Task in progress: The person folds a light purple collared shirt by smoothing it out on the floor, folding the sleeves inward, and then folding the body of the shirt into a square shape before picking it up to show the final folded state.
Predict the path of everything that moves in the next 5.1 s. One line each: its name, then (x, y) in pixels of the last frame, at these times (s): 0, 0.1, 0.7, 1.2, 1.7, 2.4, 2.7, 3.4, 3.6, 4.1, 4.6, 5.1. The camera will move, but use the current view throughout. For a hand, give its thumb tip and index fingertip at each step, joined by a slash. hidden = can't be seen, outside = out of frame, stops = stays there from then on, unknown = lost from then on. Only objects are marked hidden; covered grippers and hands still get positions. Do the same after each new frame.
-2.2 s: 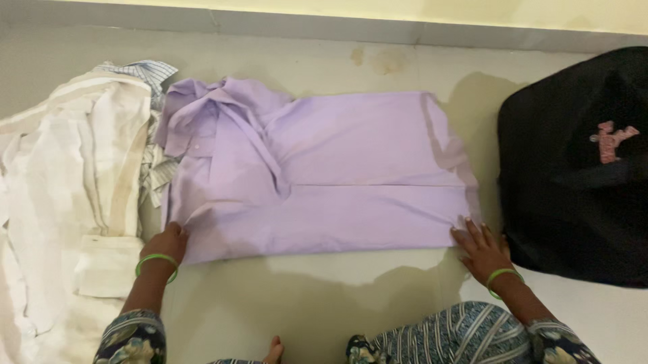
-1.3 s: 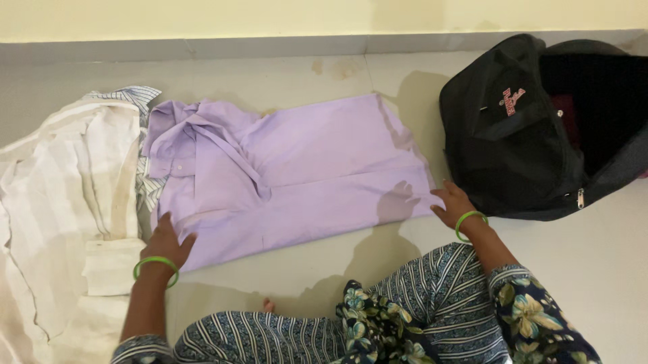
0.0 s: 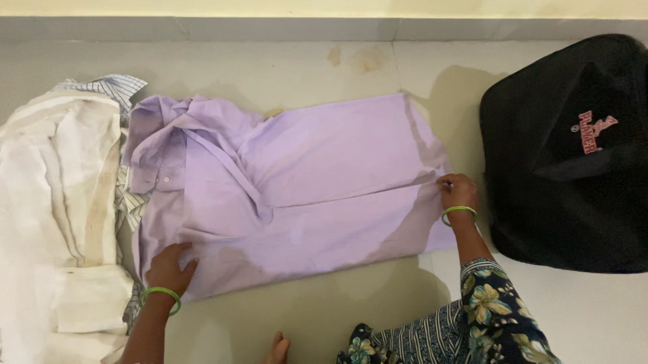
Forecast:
light purple collared shirt: (292, 192) (292, 189) (294, 193) (297, 192) (295, 195) (297, 201) (298, 198) (294, 200) (291, 200) (294, 200) (287, 204) (279, 201)
left hand: (197, 261)/(191, 245) (199, 265)/(191, 244) (244, 270)/(242, 239) (224, 283)/(214, 247) (217, 285)/(200, 255) (206, 292)/(189, 260) (202, 294)/(179, 262) (200, 294)/(177, 262) (199, 295)/(176, 263) (195, 295)/(174, 263) (198, 294)/(176, 263) (204, 297)/(182, 265)
right hand: (443, 185)/(439, 180) (446, 192)/(439, 184) (333, 249)/(328, 220) (395, 221)/(401, 190) (417, 208)/(438, 181) (374, 243)/(376, 212) (416, 232)/(423, 201) (387, 246)/(385, 214) (389, 248)/(385, 214) (432, 229)/(446, 198) (365, 204)/(365, 178) (184, 204)/(159, 186)

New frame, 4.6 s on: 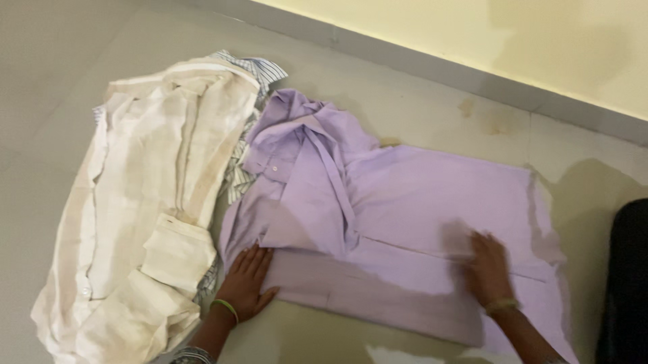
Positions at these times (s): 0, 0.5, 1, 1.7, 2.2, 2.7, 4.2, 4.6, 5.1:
light purple collared shirt: (387, 233) (385, 228) (387, 228) (369, 227) (391, 230) (388, 230) (389, 230) (392, 231) (386, 222)
left hand: (277, 286)/(268, 248) (282, 292)/(272, 252) (283, 290)/(274, 252) (282, 284)/(273, 247) (281, 286)/(273, 247) (282, 284)/(275, 247) (282, 288)/(281, 254) (282, 289)/(285, 256) (285, 286)/(281, 250)
right hand: (461, 262)/(472, 235) (293, 197)/(279, 173) (261, 189)/(259, 161) (572, 95)/(581, 66) (607, 169)/(602, 134) (617, 313)/(599, 309) (379, 207)/(375, 200) (383, 204)/(380, 198) (561, 293)/(570, 286)

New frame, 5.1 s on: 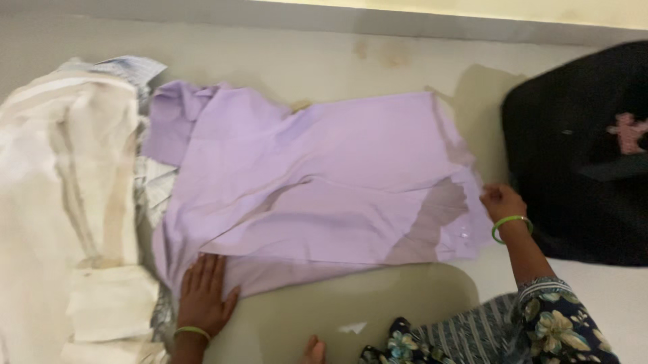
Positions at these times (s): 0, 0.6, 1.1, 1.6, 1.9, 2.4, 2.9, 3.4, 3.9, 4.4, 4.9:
light purple collared shirt: (319, 187) (325, 188) (325, 194) (324, 191) (315, 188) (318, 190) (312, 202) (310, 200) (333, 209) (335, 215) (342, 224)
left hand: (237, 287)/(220, 254) (211, 253)/(200, 244) (214, 242)/(206, 245) (207, 249)/(202, 244) (211, 258)/(199, 244) (282, 273)/(281, 240) (271, 304)/(271, 261) (321, 298)/(321, 283) (421, 314)/(416, 290) (388, 290)/(384, 283) (393, 301)/(389, 284)
right hand: (478, 196)/(483, 187) (448, 228)/(466, 222) (453, 195)/(467, 195) (459, 213)/(460, 202) (459, 219)/(464, 208) (452, 227)/(460, 210) (447, 253)/(451, 238) (437, 235)/(438, 227) (425, 254)/(425, 243) (414, 286)/(414, 279) (422, 303)/(419, 296)

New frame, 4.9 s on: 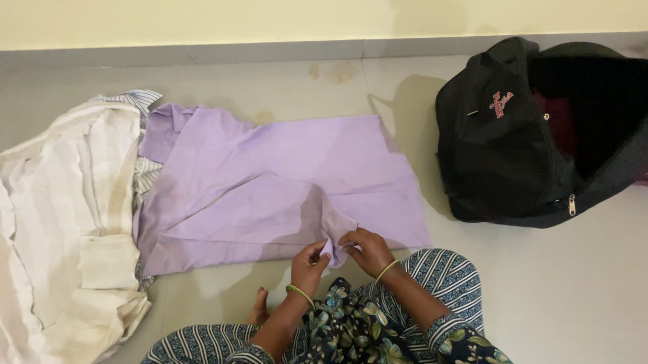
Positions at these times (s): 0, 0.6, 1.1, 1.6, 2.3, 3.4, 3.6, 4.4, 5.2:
left hand: (329, 255)/(328, 243) (333, 252)/(325, 235) (325, 249)/(320, 234) (334, 256)/(325, 236) (334, 254)/(334, 249) (334, 254)/(334, 249) (332, 253)/(334, 249) (334, 255)/(334, 253) (335, 257)/(334, 255)

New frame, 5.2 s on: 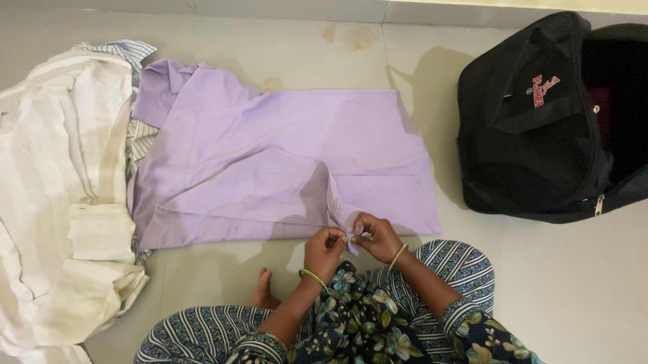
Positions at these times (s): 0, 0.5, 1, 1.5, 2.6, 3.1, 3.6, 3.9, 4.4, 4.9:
light purple collared shirt: (285, 164) (286, 164) (286, 163) (286, 164) (289, 164) (282, 164) (279, 166) (283, 167) (290, 171) (297, 171)
left hand: (344, 240)/(342, 237) (345, 239)/(343, 238) (343, 239)/(340, 236) (342, 240)/(339, 238) (340, 237)/(339, 233) (318, 226)/(317, 222) (194, 192)/(184, 185) (196, 197)/(179, 189) (166, 199)/(153, 188) (238, 211)/(217, 187)
right hand: (354, 240)/(358, 234) (349, 241)/(354, 233) (348, 240)/(355, 233) (350, 240)/(357, 231) (411, 196)/(413, 186) (420, 204)/(423, 195) (403, 200)/(421, 196) (400, 203)/(413, 201) (398, 191)/(408, 182) (357, 217)/(361, 187)

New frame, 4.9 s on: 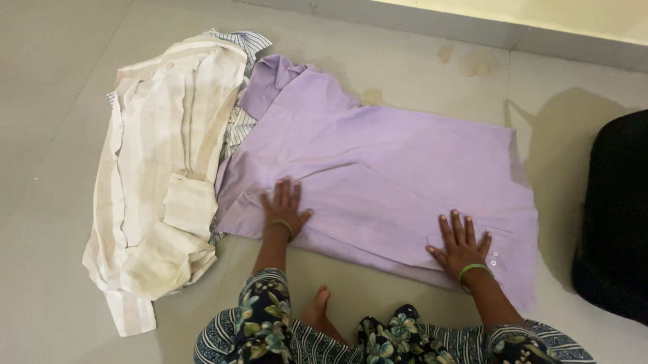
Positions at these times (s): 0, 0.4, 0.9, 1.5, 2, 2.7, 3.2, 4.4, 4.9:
light purple collared shirt: (377, 184) (379, 191) (377, 206) (381, 208) (378, 205) (380, 205) (377, 207) (375, 232) (370, 236)
left hand: (311, 210)/(297, 182) (281, 242)/(272, 205) (280, 262)/(276, 223) (346, 189)/(346, 163) (289, 150)/(281, 128) (281, 124)/(275, 117) (267, 128)/(266, 122) (240, 189)/(246, 188) (266, 166)/(252, 154)
right hand: (430, 247)/(442, 217) (438, 254)/(445, 220) (463, 285)/(457, 244) (410, 218)/(412, 189) (507, 203)/(526, 182) (503, 160)/(506, 150) (529, 196)/(530, 195) (528, 271)/(509, 264) (401, 157)/(392, 157)

